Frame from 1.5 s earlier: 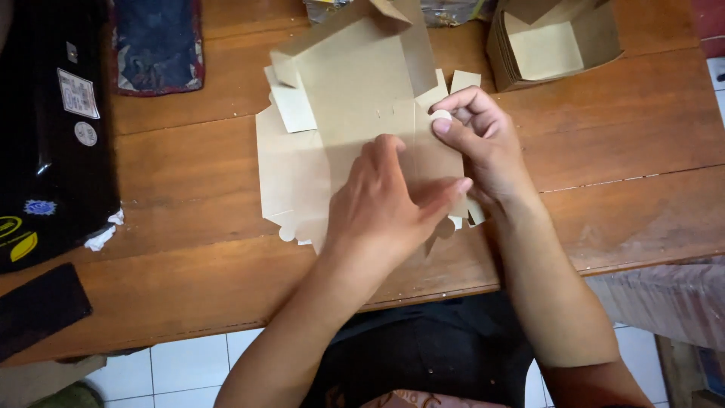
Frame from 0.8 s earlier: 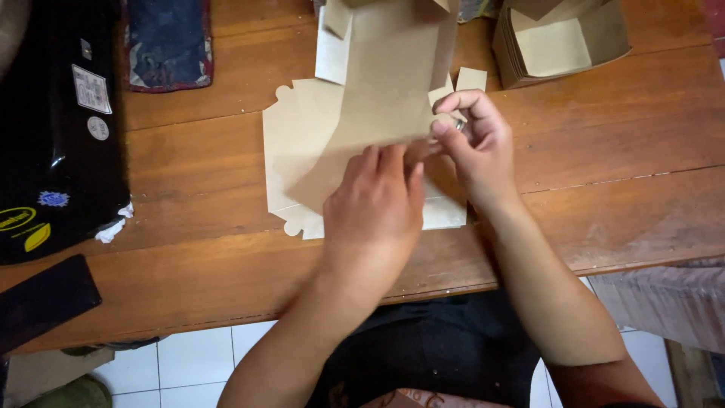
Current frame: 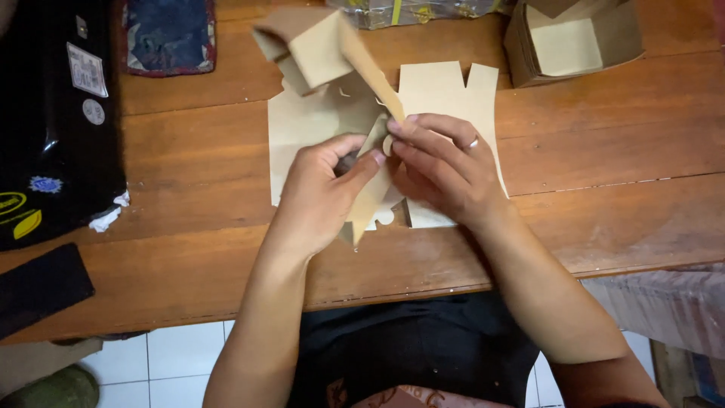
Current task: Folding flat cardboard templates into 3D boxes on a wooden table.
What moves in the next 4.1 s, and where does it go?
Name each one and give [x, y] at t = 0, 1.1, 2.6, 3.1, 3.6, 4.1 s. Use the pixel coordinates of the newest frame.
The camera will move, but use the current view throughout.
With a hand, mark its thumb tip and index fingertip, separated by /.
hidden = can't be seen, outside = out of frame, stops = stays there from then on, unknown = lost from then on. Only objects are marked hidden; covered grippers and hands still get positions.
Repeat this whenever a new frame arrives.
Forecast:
brown cardboard clamshell box: [353, 119] [351, 121] [349, 124] [345, 136] [367, 115] [350, 114]
left hand: [380, 154]/[387, 162] [371, 153]/[374, 143] [369, 146]/[379, 141] [383, 142]/[391, 134] [405, 130]/[407, 112] [396, 121]/[396, 106]
right hand: [398, 150]/[390, 146] [389, 167]/[383, 159] [396, 171]/[389, 167] [391, 182]/[402, 148] [427, 128]/[429, 122] [416, 160]/[428, 142]

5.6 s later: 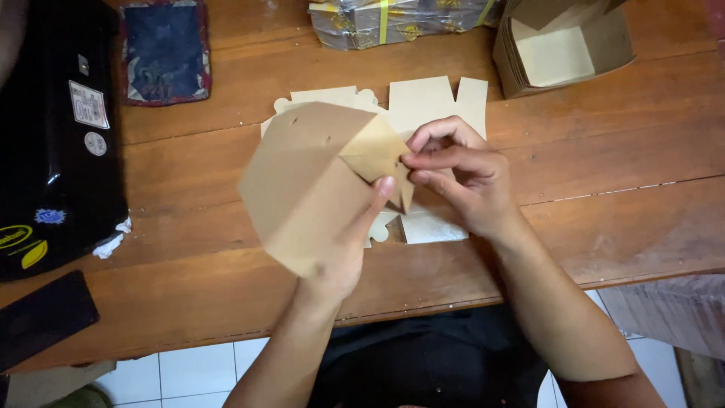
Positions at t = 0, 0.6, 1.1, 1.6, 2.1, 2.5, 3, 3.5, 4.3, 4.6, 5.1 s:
brown cardboard clamshell box: [328, 181] [435, 154] [409, 187] [410, 169] [416, 154] [404, 146] [403, 147] [395, 152] [336, 119] [345, 115] [363, 167]
left hand: [403, 178]/[353, 145] [369, 178]/[387, 172] [396, 173]/[378, 146] [411, 143]/[414, 132] [431, 157]/[435, 127] [432, 164]/[435, 147] [428, 165]/[434, 150] [433, 178]/[440, 156] [346, 197]/[359, 198] [326, 176]/[352, 179] [382, 156]/[360, 176]
right hand: [407, 175]/[405, 158] [558, 118]/[481, 81] [442, 158]/[432, 124] [458, 170]/[433, 137] [460, 165]/[470, 155] [449, 140]/[466, 137] [447, 139]/[468, 136] [456, 145]/[464, 130] [416, 194]/[389, 181] [418, 175]/[465, 147] [425, 166]/[415, 154]

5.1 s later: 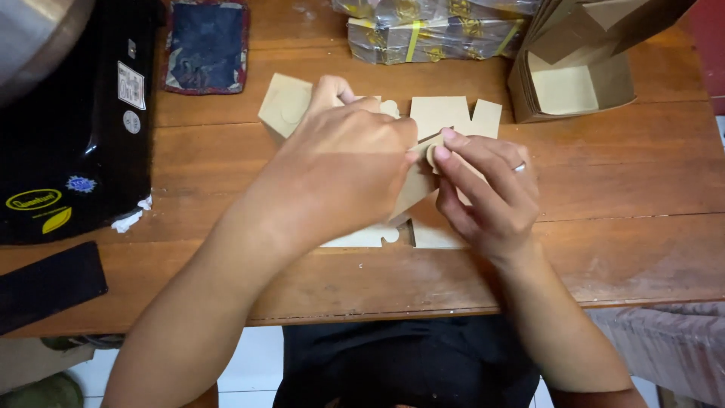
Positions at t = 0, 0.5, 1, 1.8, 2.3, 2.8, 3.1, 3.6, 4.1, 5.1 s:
brown cardboard clamshell box: [391, 159] [387, 173] [383, 175] [385, 172] [411, 118] [394, 130] [399, 132] [423, 91] [423, 97] [378, 131]
left hand: [410, 150]/[387, 167] [392, 144]/[371, 171] [396, 143]/[402, 161] [405, 147]/[404, 170] [382, 208]/[428, 186] [314, 118]/[314, 77] [367, 98]/[317, 39] [451, 121]/[451, 110] [465, 139]/[459, 129] [449, 149]/[441, 129]
right hand: [447, 164]/[440, 151] [440, 185]/[417, 171] [420, 188]/[418, 166] [413, 176]/[431, 123] [466, 123]/[483, 82] [458, 120]/[462, 105] [456, 125]/[476, 118] [467, 139]/[487, 105] [497, 130]/[489, 122] [477, 142]/[482, 137]

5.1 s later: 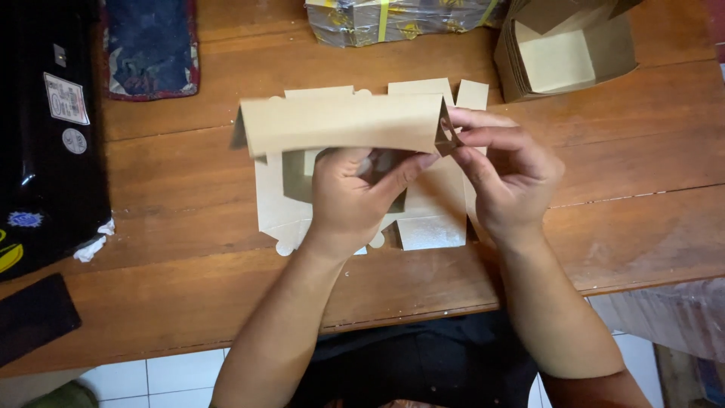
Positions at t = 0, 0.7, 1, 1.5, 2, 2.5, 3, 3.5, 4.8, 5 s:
brown cardboard clamshell box: [346, 142] [347, 134] [400, 124] [421, 150] [389, 161] [402, 147] [399, 151] [398, 156] [416, 156] [412, 158]
left hand: [427, 158]/[417, 134] [415, 157]/[422, 148] [453, 177]/[460, 135] [340, 132]/[307, 85] [326, 143]/[327, 131] [348, 160]/[346, 131] [338, 165]/[350, 150] [349, 160]/[349, 150] [400, 185]/[373, 124] [390, 171]/[365, 127]
right hand: [459, 147]/[465, 140] [438, 146]/[441, 143] [480, 131]/[486, 136] [508, 100]/[521, 114] [410, 138]/[408, 135] [412, 146]/[416, 151] [400, 159]/[411, 160] [407, 162]/[407, 154] [417, 160]/[426, 167] [413, 157]/[421, 155]

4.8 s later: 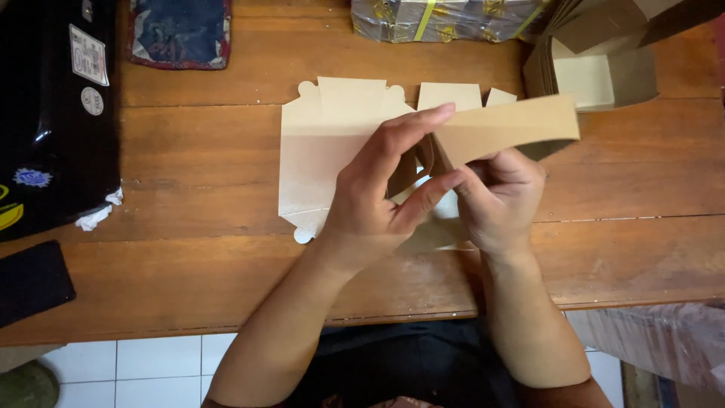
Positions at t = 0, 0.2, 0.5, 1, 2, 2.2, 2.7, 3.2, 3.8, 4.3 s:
brown cardboard clamshell box: [464, 153] [461, 154] [466, 155] [465, 148] [426, 183] [423, 180] stops
left hand: [458, 177]/[443, 114] [449, 163]/[432, 116] [447, 175]/[434, 115] [394, 156]/[375, 96] [346, 143]/[354, 114] [360, 156]/[360, 109] [375, 160]/[382, 114] [361, 170]/[366, 125] [369, 159]/[375, 103] [377, 157]/[373, 103]
right hand: [454, 158]/[461, 166] [455, 154]/[460, 154] [441, 165]/[448, 149] [403, 146]/[408, 144] [495, 142]/[484, 118] [475, 145]/[473, 108] [442, 156]/[436, 119] [456, 161]/[445, 121] [455, 144]/[445, 111] [455, 146]/[441, 106]

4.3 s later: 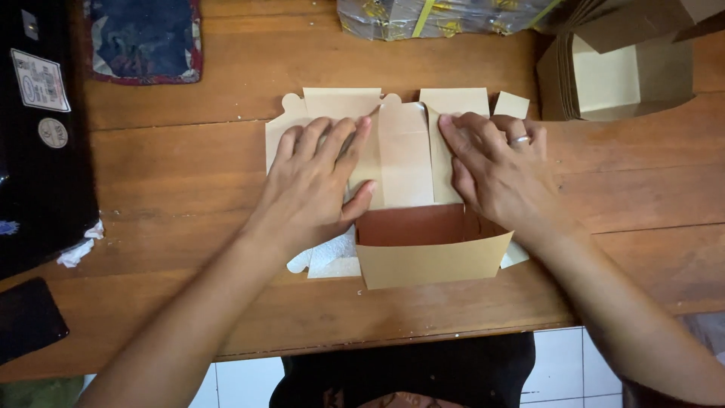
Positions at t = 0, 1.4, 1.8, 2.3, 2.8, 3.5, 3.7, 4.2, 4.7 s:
brown cardboard clamshell box: [417, 204] [487, 218] [456, 298] [452, 196] [612, 177] outside [703, 4] [659, 16] [620, 40]
left hand: [371, 181]/[364, 122] [369, 170]/[407, 174] [354, 245]/[378, 245] [386, 227]/[353, 214] [554, 164]/[523, 159] outside [623, 32]/outside [572, 55]/[572, 5] [575, 63]/[542, 18]
right hand: [457, 161]/[442, 120] [512, 207]/[534, 189] [501, 281]/[489, 264] [478, 216]/[490, 222] [620, 175]/[635, 160] outside [713, 62]/outside [661, 63]/[697, 11] [634, 60]/[671, 33]

